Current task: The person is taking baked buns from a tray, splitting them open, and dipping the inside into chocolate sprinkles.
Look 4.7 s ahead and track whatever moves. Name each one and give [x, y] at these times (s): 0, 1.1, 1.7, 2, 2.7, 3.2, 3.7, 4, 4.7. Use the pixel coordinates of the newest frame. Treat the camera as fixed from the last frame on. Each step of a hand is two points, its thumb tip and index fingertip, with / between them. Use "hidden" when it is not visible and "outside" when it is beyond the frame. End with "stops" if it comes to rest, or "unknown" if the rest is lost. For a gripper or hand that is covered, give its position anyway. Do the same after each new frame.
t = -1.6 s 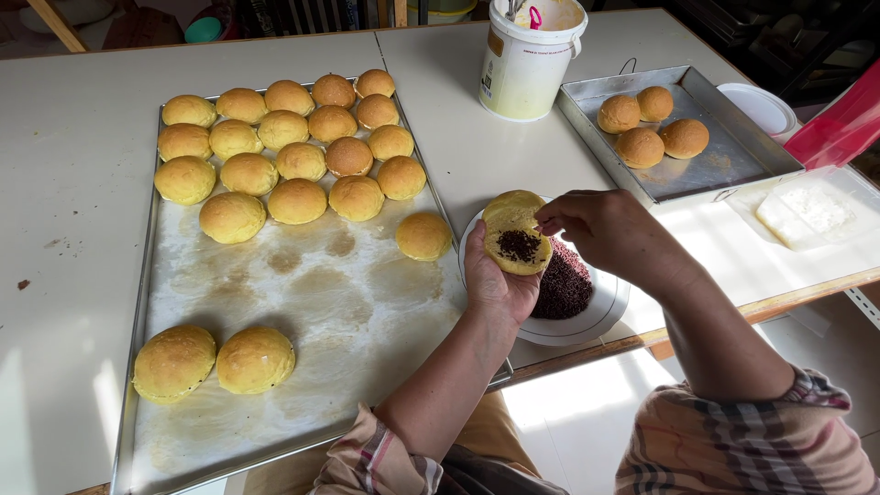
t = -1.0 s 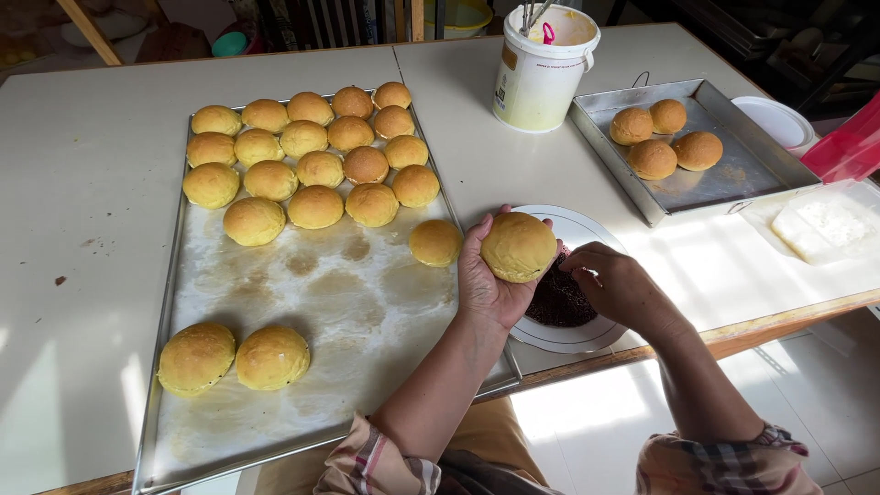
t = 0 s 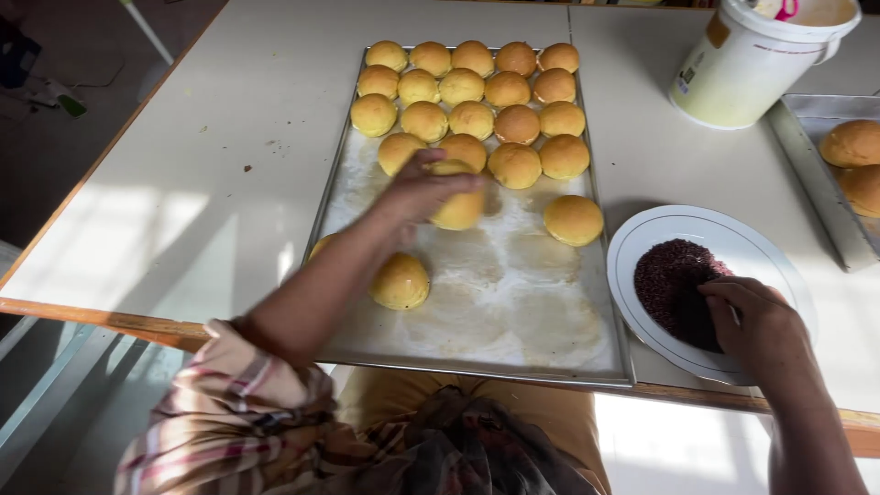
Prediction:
round golden bun: [455, 195] [343, 215] [363, 218] stops
round golden bun: [572, 220] [572, 220] [584, 226] [582, 225] [661, 235] [730, 283] [701, 276] [699, 270] [697, 268]
left hand: [486, 181]/[448, 156] [417, 195]/[407, 175] [603, 252]/[590, 191] [598, 255]/[585, 202] [724, 260]/[668, 205] [725, 230]/[723, 259] [698, 233]/[714, 253] [694, 228]/[706, 243] [695, 223]/[711, 244]
right hand: [719, 304]/[705, 289] [738, 284]/[741, 279] [750, 293]/[731, 272] [740, 291]/[721, 269] [751, 287]/[736, 261] [879, 234]/[799, 206] outside/[858, 210] outside/[826, 225] outside/[865, 202]

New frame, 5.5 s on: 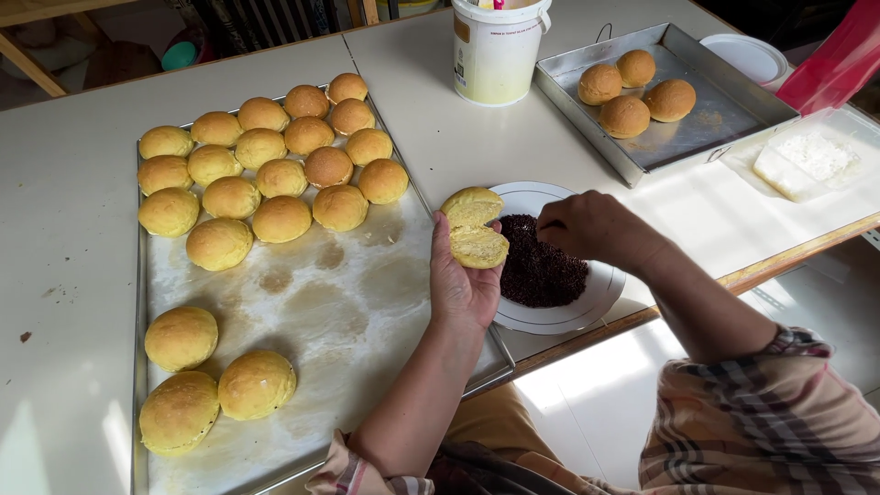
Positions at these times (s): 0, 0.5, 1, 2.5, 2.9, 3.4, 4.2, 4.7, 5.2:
round golden bun: [474, 228] [486, 224] [485, 224] [486, 241] [488, 243] [490, 240] [268, 297] [246, 322] [243, 322]
left hand: [434, 212]/[460, 211] [445, 208]/[475, 212] [444, 207]/[475, 210] [436, 213]/[475, 209] [428, 211]/[477, 225] [430, 201]/[475, 222] [273, 267]/[272, 256] [244, 299]/[219, 282] [259, 246]/[183, 229]
right hand: [546, 233]/[540, 231] [491, 222]/[494, 223] [489, 233]/[481, 236] [558, 233]/[546, 226] [527, 291]/[528, 277] [552, 274]/[539, 270] [551, 265]/[534, 251] [552, 265]/[539, 253] [561, 255]/[545, 248]

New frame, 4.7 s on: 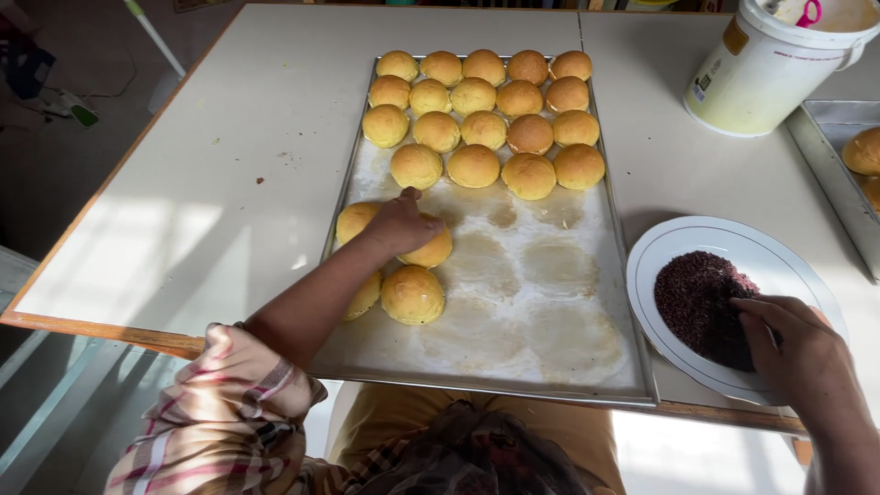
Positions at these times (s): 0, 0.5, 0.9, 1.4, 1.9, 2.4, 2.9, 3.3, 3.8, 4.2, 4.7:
round golden bun: [415, 165] [424, 163] [427, 165] [612, 188] [734, 272] [701, 268] [693, 270] [692, 263] [689, 258] [702, 259] [709, 264]
left hand: [439, 221]/[417, 198] [456, 181]/[401, 143] [454, 183]/[414, 151] [642, 203]/[612, 146] [771, 288]/[719, 222] [726, 267]/[697, 212] [713, 269]/[683, 214] [712, 265]/[678, 212] [714, 263]/[673, 202] [723, 264]/[690, 204] [734, 267]/[695, 208]
right hand: [750, 322]/[738, 303] [760, 317]/[745, 301] [753, 317]/[739, 294] [759, 306]/[754, 292] [761, 321]/[767, 319] [730, 333]/[752, 307] [765, 288]/[756, 280] [731, 251]/[717, 243] [724, 262]/[695, 248] [745, 264]/[714, 256] [744, 262]/[735, 256]

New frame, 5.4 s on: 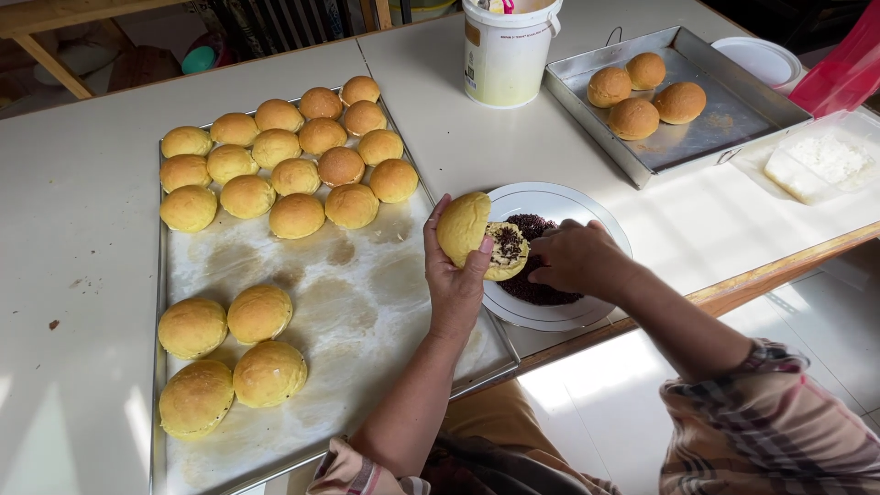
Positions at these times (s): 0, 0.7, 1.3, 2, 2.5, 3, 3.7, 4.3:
round golden bun: [481, 238] [485, 239] [482, 240] [479, 240] [478, 239] [519, 250] [541, 253] [321, 313]
left hand: [486, 240]/[444, 198] [495, 244]/[450, 200] [494, 245]/[452, 200] [485, 242]/[445, 201] [479, 235]/[446, 198] [534, 259]/[485, 207] [560, 263]/[520, 213] [358, 318]/[312, 282]
right hand: [533, 275]/[532, 261] [511, 236]/[495, 236] [509, 227]/[496, 233] [545, 234]/[514, 235] [542, 241]/[496, 235] [605, 211]/[559, 193] [627, 195]/[581, 179] [544, 240]/[539, 233]

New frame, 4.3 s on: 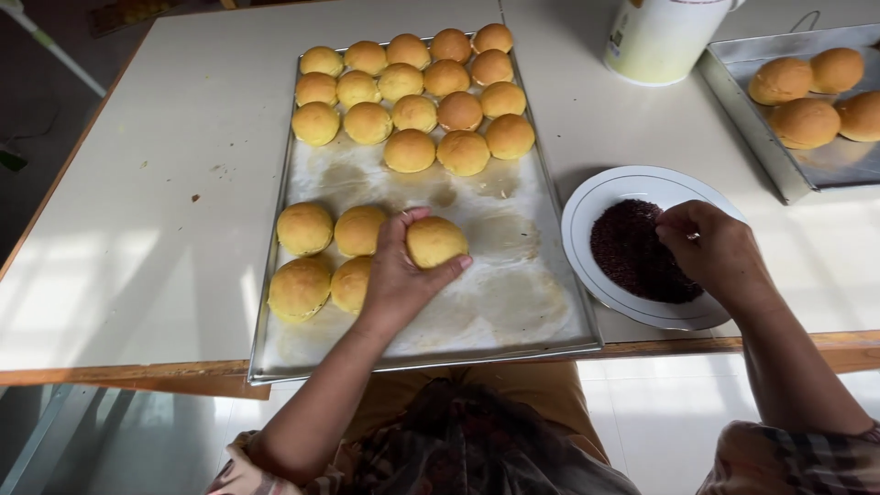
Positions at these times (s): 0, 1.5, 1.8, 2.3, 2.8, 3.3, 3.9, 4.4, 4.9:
round golden bun: [436, 243] [438, 282] stops
round golden bun: [410, 150] [410, 150] [410, 150] [410, 150] [418, 152] [416, 135] [682, 246] [665, 202] [664, 206]
left hand: [466, 258]/[428, 214] [507, 243]/[517, 235] [651, 259]/[661, 269] [435, 165]/[410, 129] [434, 178]/[406, 139] [435, 156]/[400, 124] [685, 291]/[698, 197] [635, 179]/[645, 160] [626, 170]/[637, 167]
right hand: [666, 233]/[662, 224] [693, 237]/[688, 233] [697, 253]/[670, 217] [682, 241]/[699, 240] [694, 241]/[697, 228] [675, 258]/[665, 233] [763, 200]/[695, 180] [816, 219]/[744, 177] [869, 191]/[775, 149]

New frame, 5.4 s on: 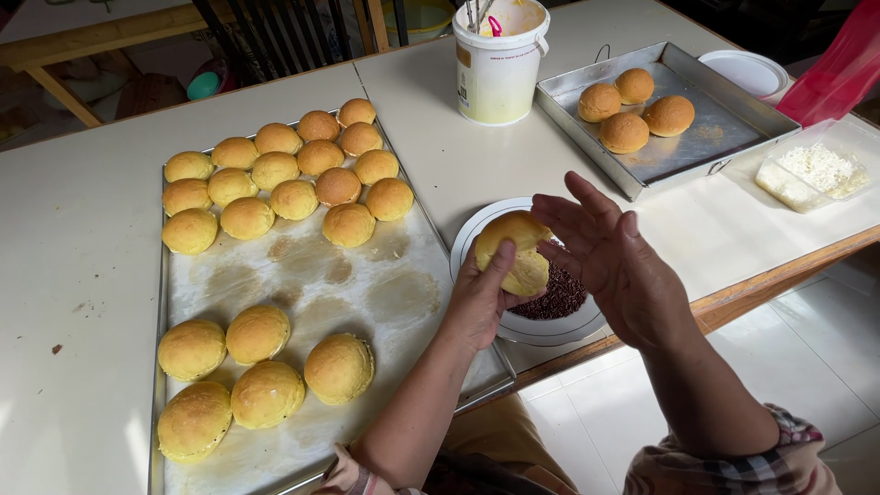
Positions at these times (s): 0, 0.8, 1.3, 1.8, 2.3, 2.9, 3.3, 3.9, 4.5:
round golden bun: [513, 252] [463, 232] [464, 233] [456, 233] [457, 234] [476, 236] [476, 235] [470, 235] [482, 242]
left hand: [509, 241]/[515, 231] [445, 232]/[452, 214] [445, 229]/[456, 219] [437, 232]/[448, 217] [438, 232]/[452, 217] [481, 232]/[463, 215] [460, 230]/[466, 219] [455, 232]/[461, 219] [449, 224]/[483, 221]
right hand: [630, 215]/[565, 179] [528, 270]/[516, 265] [490, 220]/[480, 221] [481, 219]/[462, 215] [481, 236]/[455, 229] [542, 293]/[538, 282] [517, 222]/[514, 219] [500, 236]/[484, 233] [538, 233]/[499, 231]

